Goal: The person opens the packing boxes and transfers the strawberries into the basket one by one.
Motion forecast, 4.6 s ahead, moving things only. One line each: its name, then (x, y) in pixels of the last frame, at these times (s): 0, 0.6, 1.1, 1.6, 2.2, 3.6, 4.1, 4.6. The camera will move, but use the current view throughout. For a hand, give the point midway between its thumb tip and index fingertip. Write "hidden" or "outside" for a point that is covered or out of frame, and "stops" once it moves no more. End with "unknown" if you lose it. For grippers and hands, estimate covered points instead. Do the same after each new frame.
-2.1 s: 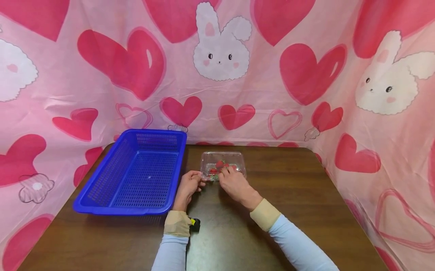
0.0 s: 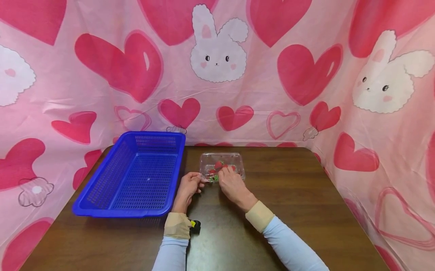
right hand: (223, 177) (222, 177) (221, 178) (222, 179) (218, 179) (219, 172) (219, 163) (221, 149)

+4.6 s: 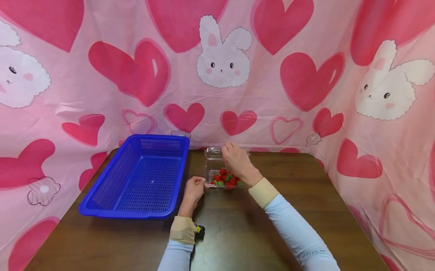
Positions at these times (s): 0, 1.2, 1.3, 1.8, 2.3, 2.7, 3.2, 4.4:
red strawberry: (223, 172) (223, 172) (223, 172) (223, 172) (223, 172) (223, 172) (223, 172) (230, 180)
left hand: (204, 183) (204, 188) (204, 188) (206, 190) (205, 191) (206, 182) (162, 158) (102, 175)
right hand: (225, 153) (225, 138) (225, 137) (231, 139) (237, 145) (239, 149) (234, 161) (229, 180)

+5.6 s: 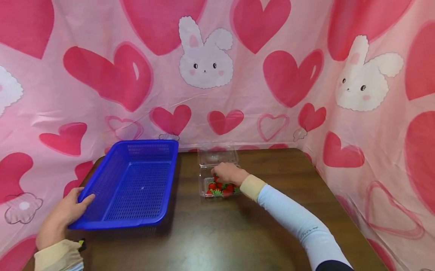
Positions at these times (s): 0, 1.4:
red strawberry: (217, 179) (174, 148)
right hand: (215, 182) (173, 150)

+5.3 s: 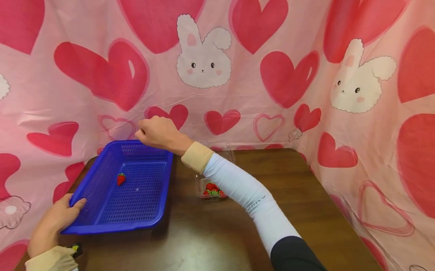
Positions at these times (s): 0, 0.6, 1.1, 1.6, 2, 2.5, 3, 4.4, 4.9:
red strawberry: (209, 187) (209, 187) (209, 187) (208, 185) (207, 181) (192, 162) (168, 161) (146, 176) (150, 181)
right hand: (144, 133) (197, 155) (207, 183) (206, 190) (205, 186) (190, 166) (165, 163) (143, 179) (146, 181)

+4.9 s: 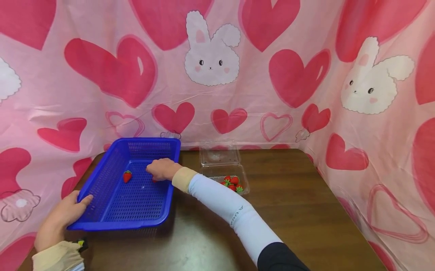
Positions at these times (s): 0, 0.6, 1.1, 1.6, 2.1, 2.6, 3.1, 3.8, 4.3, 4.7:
red strawberry: (221, 185) (221, 185) (221, 185) (221, 185) (220, 184) (219, 183) (219, 181) (221, 175) (202, 153) (174, 146)
right hand: (151, 178) (151, 157) (191, 146) (217, 166) (217, 187) (218, 188) (219, 188) (218, 181) (198, 158) (169, 150)

